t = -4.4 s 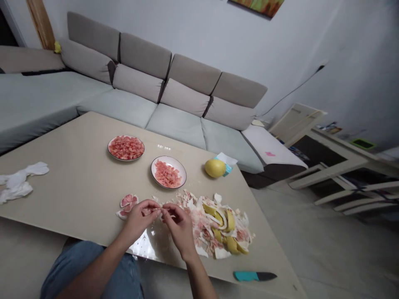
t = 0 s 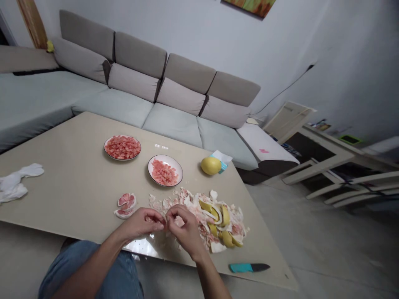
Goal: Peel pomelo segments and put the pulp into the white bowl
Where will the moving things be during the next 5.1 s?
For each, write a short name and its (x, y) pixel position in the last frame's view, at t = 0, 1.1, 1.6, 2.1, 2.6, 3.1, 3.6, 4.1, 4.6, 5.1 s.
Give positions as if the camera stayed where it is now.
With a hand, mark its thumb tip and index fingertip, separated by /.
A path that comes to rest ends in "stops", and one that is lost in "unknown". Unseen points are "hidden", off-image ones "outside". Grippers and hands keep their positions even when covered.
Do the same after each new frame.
small pink pomelo segment: (164, 223) (163, 223) (161, 225) (155, 215) (153, 206) (163, 205) (162, 213) (164, 214) stops
left hand: (165, 226)/(166, 224) (165, 224)/(165, 230) (166, 221)/(164, 228) (157, 205)/(164, 218) (154, 202)/(156, 203) (159, 209)/(160, 202) (164, 219)/(166, 205) (164, 216)/(165, 210) (164, 219)/(168, 216) (165, 220)/(167, 213)
right hand: (170, 217)/(168, 221) (168, 220)/(165, 220) (172, 214)/(173, 225) (168, 223)/(165, 209) (174, 183)/(173, 184) (170, 203)/(166, 203) (165, 216)/(163, 212) (168, 220)/(167, 211) (170, 217)/(167, 219) (176, 221)/(173, 220)

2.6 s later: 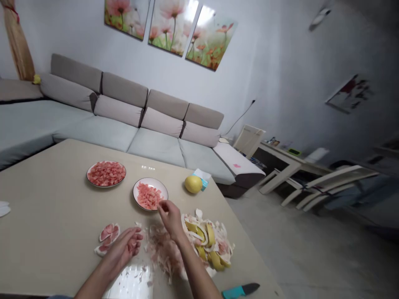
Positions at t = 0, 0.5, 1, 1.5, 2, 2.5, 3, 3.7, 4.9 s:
small pink pomelo segment: (138, 234) (148, 231) (147, 241) (150, 241) (152, 243) (150, 244) (150, 246) (151, 243) (141, 233)
left hand: (139, 230)/(141, 230) (144, 236)/(146, 228) (150, 246)/(152, 230) (150, 243)/(151, 237) (150, 247)/(154, 243) (150, 247)/(152, 239) (152, 251)/(150, 244) (151, 247)/(151, 241) (142, 233)/(143, 227)
right hand: (158, 207)/(157, 207) (155, 228)/(151, 229) (151, 243)/(148, 240) (154, 248)/(152, 237) (155, 243)/(152, 246) (162, 247)/(159, 247) (152, 248)/(149, 246) (156, 244)/(152, 245) (159, 200)/(160, 199)

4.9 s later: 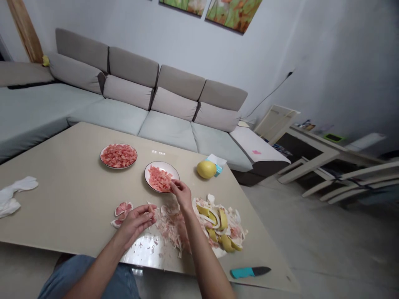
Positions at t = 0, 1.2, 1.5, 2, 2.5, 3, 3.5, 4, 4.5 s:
small pink pomelo segment: (153, 213) (154, 209) (154, 211) (147, 209) (144, 216) (149, 220) (159, 223) (159, 222) (163, 224)
left hand: (154, 213)/(155, 208) (153, 211)/(155, 209) (154, 212)/(155, 212) (153, 209)/(152, 213) (147, 205)/(150, 206) (150, 207)/(160, 206) (160, 222)/(159, 219) (161, 222)/(159, 219) (162, 224)/(160, 222)
right hand: (171, 183)/(172, 182) (158, 207)/(157, 209) (157, 209)/(156, 211) (165, 193)/(164, 194) (173, 212)/(170, 199) (153, 226)/(151, 216) (160, 226)/(161, 218) (166, 226)/(162, 220) (168, 225)/(166, 228)

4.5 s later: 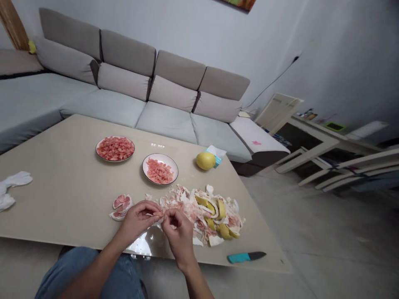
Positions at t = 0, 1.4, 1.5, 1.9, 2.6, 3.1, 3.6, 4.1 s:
small pink pomelo segment: (161, 216) (161, 218) (157, 219) (155, 212) (158, 216) (155, 212) (152, 212) (152, 213)
left hand: (160, 216)/(158, 214) (160, 220)/(159, 212) (159, 219)/(158, 212) (153, 212)/(155, 204) (159, 217)/(158, 208) (152, 209)/(154, 211) (152, 205)/(154, 199) (156, 209)/(157, 212)
right hand: (166, 217)/(164, 220) (171, 214)/(167, 220) (177, 211)/(172, 215) (176, 215)/(170, 212) (164, 215)/(161, 217) (179, 204)/(179, 208) (176, 212)/(173, 213) (159, 220)/(153, 208)

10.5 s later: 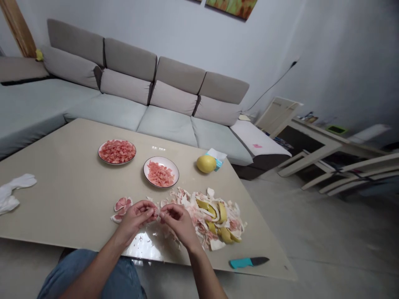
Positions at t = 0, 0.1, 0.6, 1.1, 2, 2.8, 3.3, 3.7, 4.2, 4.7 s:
small pink pomelo segment: (157, 213) (157, 214) (155, 214) (154, 214) (150, 210) (154, 209) (155, 212) stops
right hand: (161, 214)/(161, 213) (162, 214)/(161, 213) (164, 212)/(162, 213) (165, 215)/(163, 216) (171, 201)/(170, 200) (155, 209)/(154, 211) (157, 210)/(154, 215) (159, 209)/(158, 214) (160, 210)/(158, 215) (160, 212)/(159, 215)

